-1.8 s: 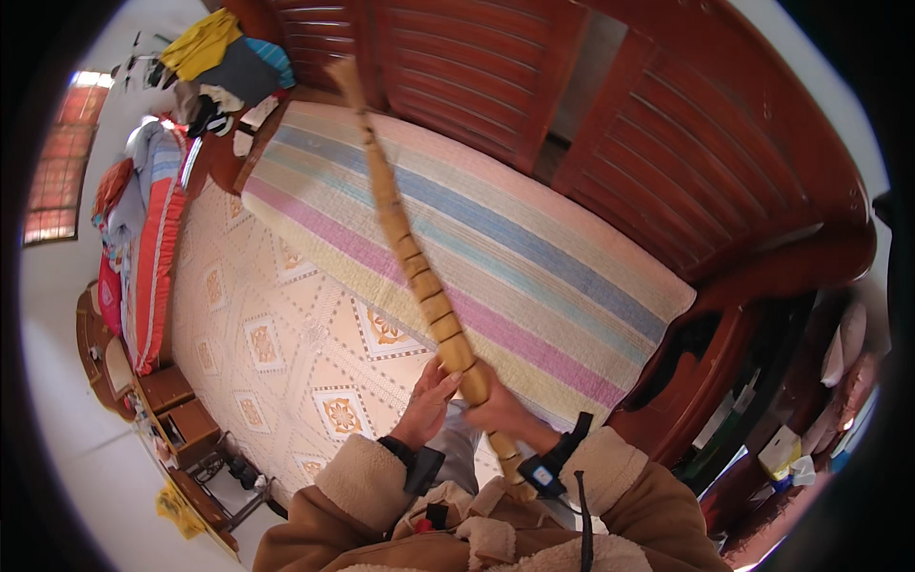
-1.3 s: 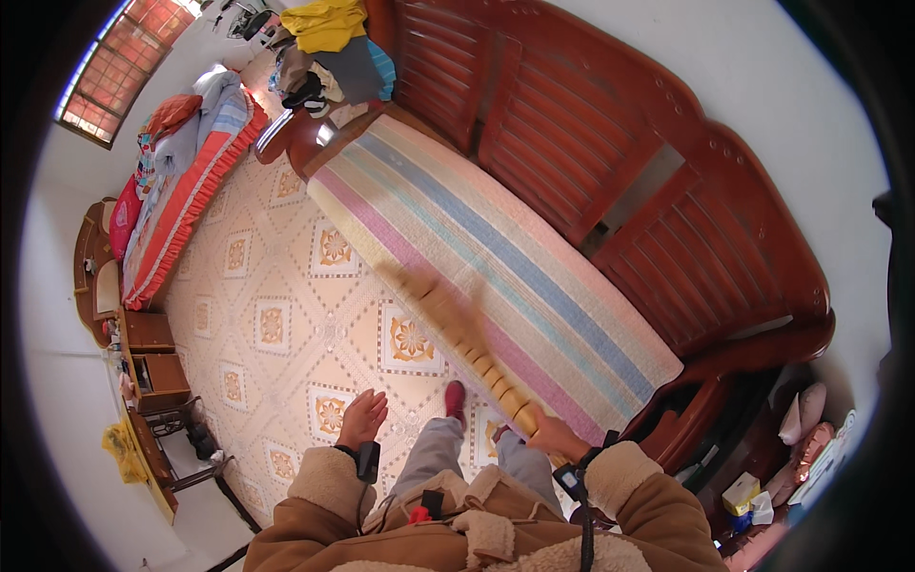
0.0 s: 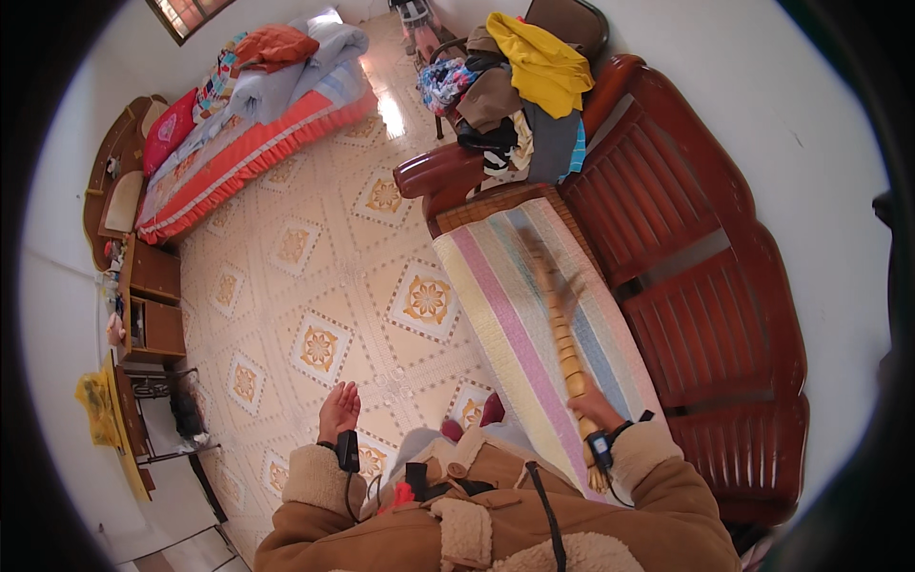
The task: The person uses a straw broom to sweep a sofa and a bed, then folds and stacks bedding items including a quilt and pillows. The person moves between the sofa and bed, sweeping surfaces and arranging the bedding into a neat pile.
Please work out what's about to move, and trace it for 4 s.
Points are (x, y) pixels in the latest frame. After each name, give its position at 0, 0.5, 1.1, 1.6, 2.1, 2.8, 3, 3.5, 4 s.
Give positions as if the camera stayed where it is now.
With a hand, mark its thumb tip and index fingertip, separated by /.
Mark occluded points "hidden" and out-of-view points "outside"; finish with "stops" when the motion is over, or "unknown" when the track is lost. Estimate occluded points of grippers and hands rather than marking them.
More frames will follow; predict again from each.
straw broom: (563, 336) (475, 280) (326, 298) (323, 329) (331, 326) (327, 330) (325, 326) (314, 315) (284, 261)
pastel striped sofa mat: (546, 329) (546, 329) (546, 329) (539, 348) (530, 339) (526, 319) (522, 310) (517, 316) (517, 316)
left hand: (339, 384)/(342, 383) (326, 317)/(331, 317) (346, 310)/(357, 316) (340, 332)/(346, 336) (340, 326)/(349, 331) (334, 330)/(345, 335) (334, 326)/(344, 331) (334, 319)/(340, 321) (335, 269)/(337, 273)
right hand: (566, 405)/(575, 376) (514, 365)/(523, 324) (403, 340)/(389, 308) (490, 254)/(499, 253) (505, 248)/(509, 249) (533, 252)/(540, 251) (535, 250)/(540, 250) (487, 262)/(496, 251) (393, 325)/(385, 284)

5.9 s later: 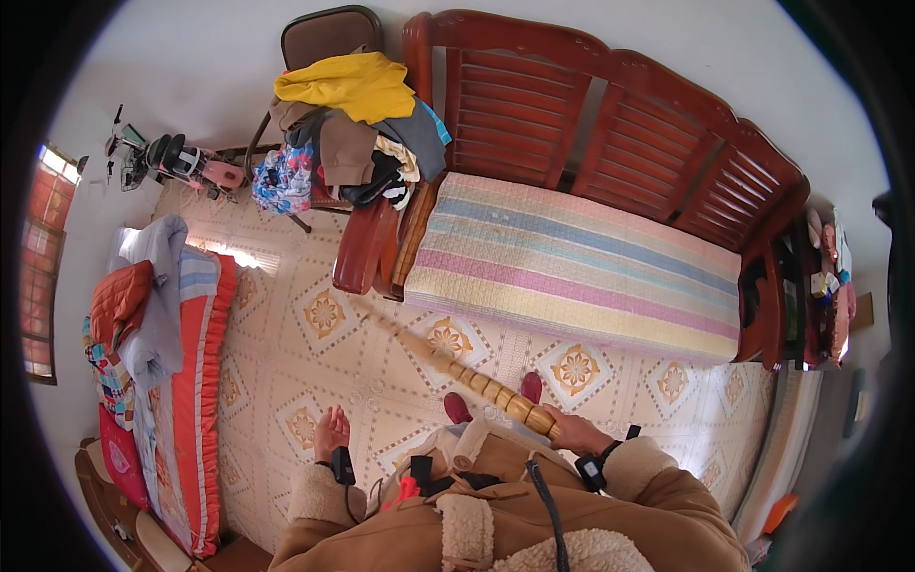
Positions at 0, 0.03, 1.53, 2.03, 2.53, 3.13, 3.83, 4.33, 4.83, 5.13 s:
straw broom: (460, 372) (454, 376) (482, 386) (405, 288) (317, 408) (218, 380) (216, 457) (158, 395) (213, 503) (159, 464)
left hand: (327, 410)/(329, 407) (326, 410)/(329, 407) (347, 458)/(349, 456) (354, 494)/(357, 490) (328, 524)/(330, 520) (317, 541)/(318, 536) (300, 566)/(301, 562) (271, 563)/(272, 560) (261, 568)/(263, 566) outside
right hand: (554, 443)/(551, 406) (556, 444)/(552, 405) (592, 406)/(567, 377) (536, 354)/(510, 308) (427, 397)/(386, 372) (291, 379)/(274, 362) (244, 425)/(235, 416) (185, 400)/(176, 387) (200, 453)/(198, 459) (174, 446)/(164, 440)

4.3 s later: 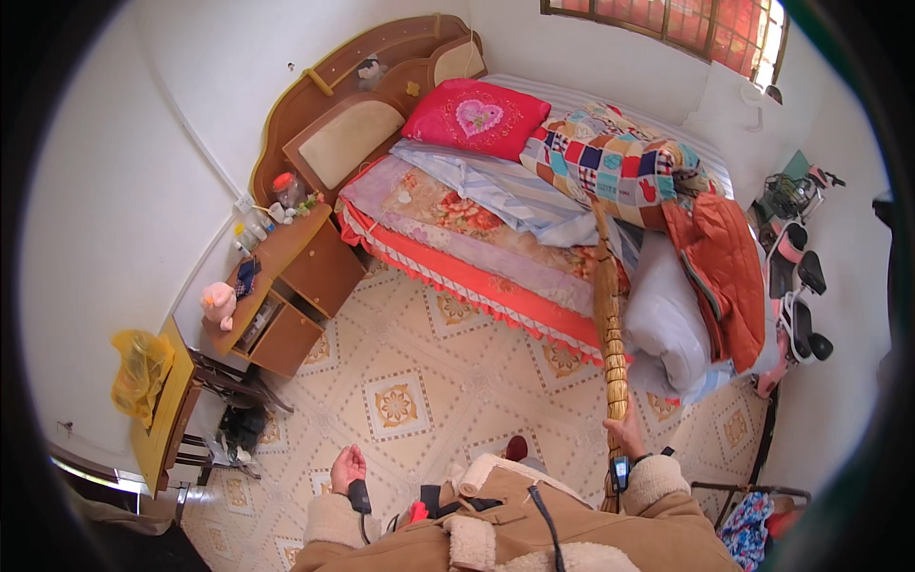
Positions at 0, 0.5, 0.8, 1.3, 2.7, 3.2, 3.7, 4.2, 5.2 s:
straw broom: (612, 343) (441, 392) (500, 270) (406, 343) (403, 216) (449, 180) (397, 215) (518, 220) (634, 224)
left hand: (347, 448)/(351, 448) (334, 422)/(338, 423) (319, 404)/(322, 405) (323, 352)/(326, 352) (353, 254)/(356, 257) (355, 240)/(357, 242) (385, 207)/(387, 208) (411, 196)/(412, 198) (433, 190)/(435, 193)
right hand: (604, 423)/(619, 394) (526, 423)/(511, 390) (532, 345)/(538, 309) (485, 346)/(471, 323) (439, 225)/(436, 208) (473, 210)/(479, 192) (464, 247)/(461, 227) (483, 271)/(512, 261) (527, 272)/(564, 264)

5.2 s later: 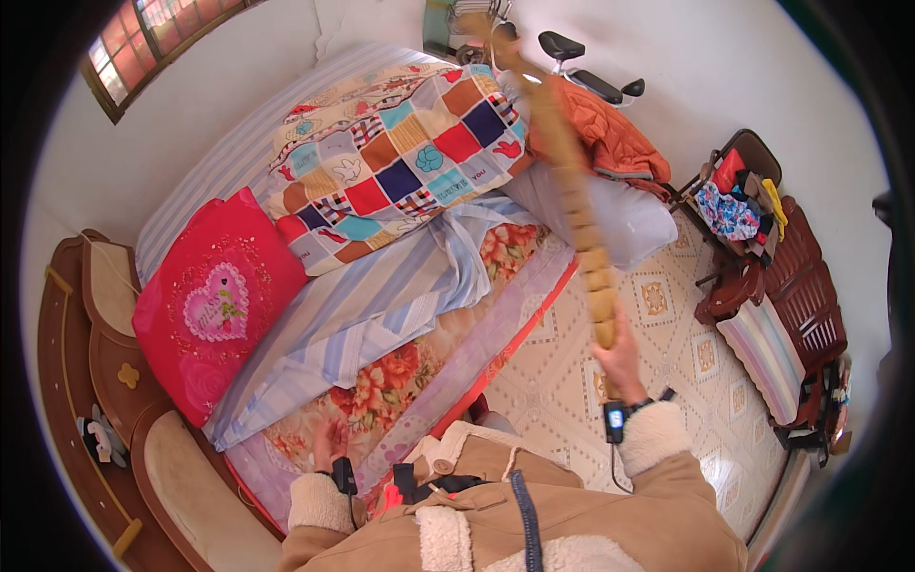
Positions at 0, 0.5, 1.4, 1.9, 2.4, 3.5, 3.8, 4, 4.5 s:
straw broom: (575, 200) (315, 360) (330, 369) stops
orange padded jacket: (608, 136) (608, 136) (590, 132) (597, 121) (672, 158) (754, 267) (758, 280) (765, 300) (796, 296)
left hand: (325, 420)/(328, 418) (315, 465)/(319, 464) (377, 389)/(380, 389) (394, 364)/(393, 365) (421, 305)/(420, 306) (630, 208)/(627, 209) (649, 192)/(649, 194) (657, 190)/(656, 191) (670, 211)/(668, 213)
right hand: (596, 345)/(618, 304) (410, 369)/(378, 337) (609, 190)/(608, 162) (626, 161)/(628, 146) (716, 181)/(722, 174) (757, 282)/(759, 280) (766, 301)/(768, 300) (773, 320)/(776, 320) (809, 288)/(810, 285)

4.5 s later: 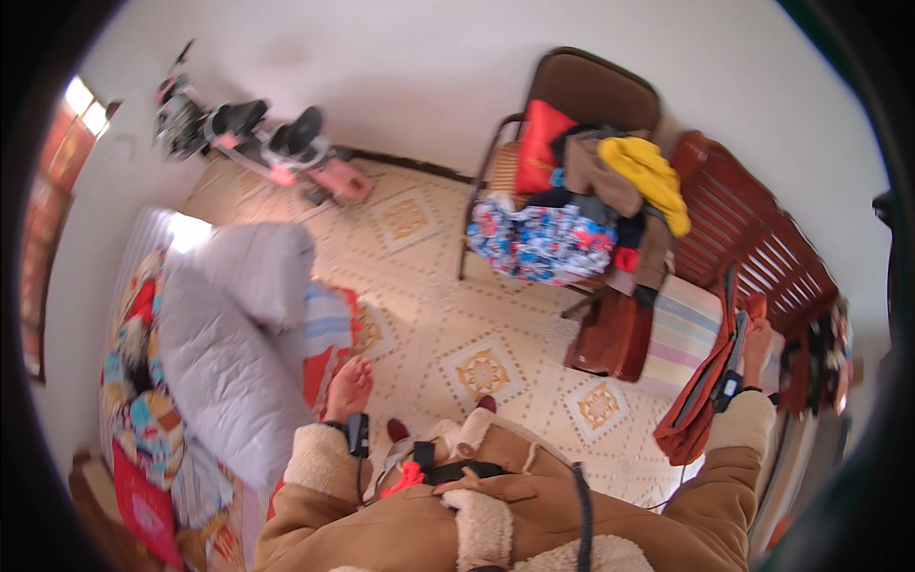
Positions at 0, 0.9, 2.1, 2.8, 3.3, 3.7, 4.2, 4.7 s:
folded lavender-grey quilt: (236, 343) (236, 343) (229, 363) (200, 364) stops
colorful patchwork quilt with red lining: (140, 379) (140, 379) (140, 379) (140, 379) (148, 401) (141, 414) (182, 411) (181, 416)
left hand: (351, 360)/(356, 356) (308, 471)/(311, 468) (284, 552)/(284, 546) outside outside/(241, 571) (207, 561)/(206, 557) stops
right hand: (750, 330)/(754, 320) (340, 324)/(335, 318) (260, 381)/(242, 359) (192, 391)/(175, 370) (148, 409)/(139, 382) (190, 502)/(179, 499) (212, 416)/(223, 401) (208, 411)/(215, 389)

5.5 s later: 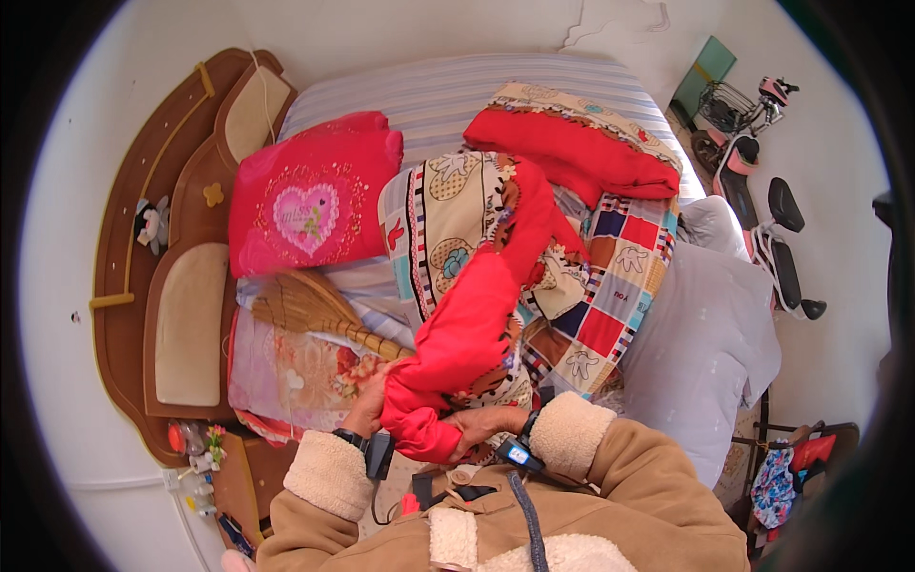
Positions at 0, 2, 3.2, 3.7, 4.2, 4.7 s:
colorful patchwork quilt with red lining: (529, 265) (499, 285) (479, 289) (389, 310) (381, 323) (405, 346)
left hand: (401, 365)/(413, 358) (424, 417)/(413, 394) (406, 441)/(398, 424) (319, 443)/(332, 439) (365, 465)/(378, 454) (382, 477)/(396, 469)
right hand: (454, 462)/(435, 448) (504, 364)/(497, 348) (495, 397)/(484, 381) (382, 433)/(359, 426) (351, 370)/(352, 370) (361, 337)/(379, 329)

